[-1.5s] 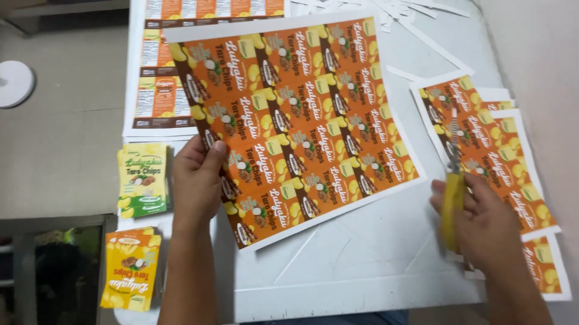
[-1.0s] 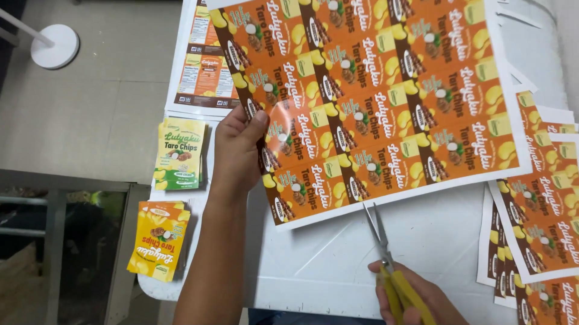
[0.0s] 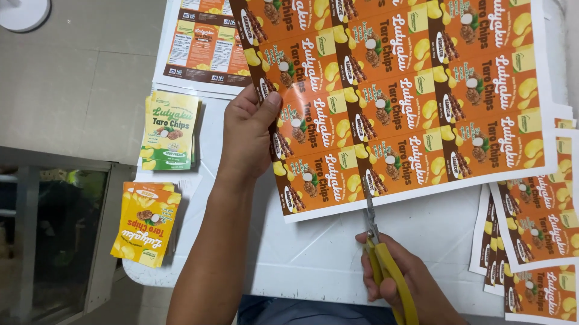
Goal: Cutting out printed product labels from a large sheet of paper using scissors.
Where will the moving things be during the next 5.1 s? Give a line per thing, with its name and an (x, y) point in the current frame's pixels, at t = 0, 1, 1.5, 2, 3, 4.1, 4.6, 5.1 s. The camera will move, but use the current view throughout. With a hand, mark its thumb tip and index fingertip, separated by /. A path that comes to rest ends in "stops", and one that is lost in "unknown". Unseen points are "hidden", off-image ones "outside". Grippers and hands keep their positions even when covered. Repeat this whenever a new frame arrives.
orange taro chips label sheet: (389, 81) (388, 85) (388, 86) (388, 85) (395, 83) (400, 92) (399, 97) (402, 108)
left hand: (279, 95)/(284, 83) (280, 99)/(284, 89) (280, 99)/(283, 90) (279, 100)/(284, 89) (284, 105)/(290, 93) (289, 116)/(295, 100) (290, 118)/(297, 106) (310, 139)/(307, 102)
right hand: (387, 278)/(356, 239) (365, 280)/(355, 241) (368, 273)/(356, 244) (366, 273)/(357, 244) (379, 263)/(357, 235) (380, 261)/(360, 253) (375, 264)/(362, 265) (384, 262)/(370, 270)

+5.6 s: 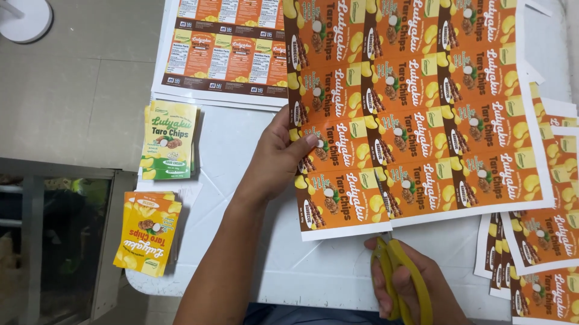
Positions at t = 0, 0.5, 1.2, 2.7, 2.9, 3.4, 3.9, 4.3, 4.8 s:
orange taro chips label sheet: (409, 108) (416, 112) (413, 112) (418, 119) (418, 119) (414, 144) (411, 144) (411, 144) (410, 137)
yellow-handled scissors: (390, 247) (393, 246) (393, 245) (402, 252) (402, 252) (385, 260) (392, 262) (389, 259) (387, 255)
left hand: (317, 137)/(316, 105) (321, 142)/(320, 108) (321, 142)/(319, 108) (328, 149)/(328, 121) (327, 149)/(328, 120) (325, 143)/(328, 129) (325, 146)/(329, 130) (327, 150)/(332, 135) (324, 143)/(328, 132)
right hand: (403, 268)/(363, 246) (391, 256)/(374, 270) (381, 254)/(376, 266) (385, 248)/(366, 239) (383, 249)/(367, 242) (372, 280)/(377, 249) (372, 280)/(365, 250) (371, 274)/(370, 254) (366, 269)/(368, 241)

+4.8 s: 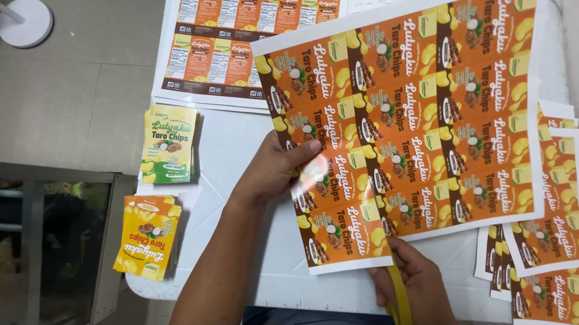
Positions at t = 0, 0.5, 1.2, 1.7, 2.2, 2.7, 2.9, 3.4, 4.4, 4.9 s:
orange taro chips label sheet: (404, 133) (417, 149) (415, 146) (413, 146) (413, 143) (416, 156) (417, 157) (416, 159) (422, 168) (421, 169)
yellow-handled scissors: (392, 255) (399, 249) (399, 248) (398, 248) (399, 246) (400, 244) (401, 245) (400, 246) (398, 238) (399, 238)
left hand: (320, 144)/(324, 133) (325, 155)/(331, 138) (325, 155)/(332, 137) (325, 154)/(332, 138) (325, 153)/(333, 137) (329, 163)/(335, 148) (327, 163)/(335, 149) (328, 164)/(336, 148) (338, 165)/(346, 153) (338, 165)/(346, 150)
right hand: (371, 270)/(371, 242) (381, 268)/(372, 240) (381, 265)/(375, 234) (378, 271)/(375, 236) (380, 271)/(375, 237) (380, 255)/(369, 228) (379, 257)/(369, 232) (377, 265)/(372, 233) (375, 251)/(369, 222) (371, 259)/(371, 222)

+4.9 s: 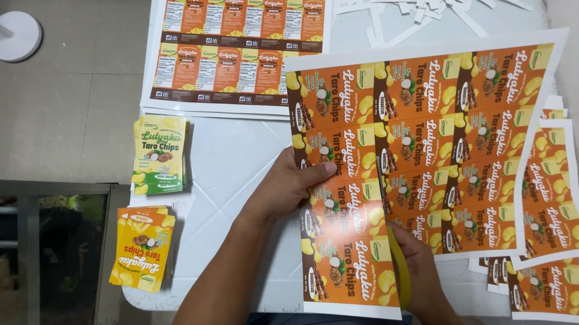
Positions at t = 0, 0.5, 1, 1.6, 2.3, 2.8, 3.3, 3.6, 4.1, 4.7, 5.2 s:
orange taro chips label sheet: (418, 172) (413, 183) (416, 191) (415, 192) (421, 203) (420, 200) (416, 205) (421, 213) (420, 215) (420, 216) (425, 222)
yellow-handled scissors: (394, 239) (392, 245) (392, 240) (391, 240) (395, 233) (395, 232) (393, 235) (393, 235) (393, 233) (393, 233) (394, 228)
left hand: (335, 167)/(342, 152) (328, 154)/(327, 152) (332, 160)/(335, 154) (332, 160)/(338, 150) (339, 167)/(346, 160) (339, 166)/(345, 162) (334, 160)/(339, 147) (334, 158)/(341, 152) (335, 160)/(341, 155) (335, 161)/(342, 156) (339, 165)/(346, 161)
right hand: (366, 261)/(366, 223) (368, 265)/(362, 232) (375, 249)/(362, 226) (372, 255)/(365, 225) (381, 238)/(368, 218) (375, 242)/(367, 217) (381, 244)/(367, 222) (375, 253)/(367, 223) (374, 247)/(365, 220) (370, 253)/(366, 220) (378, 237)/(365, 215)

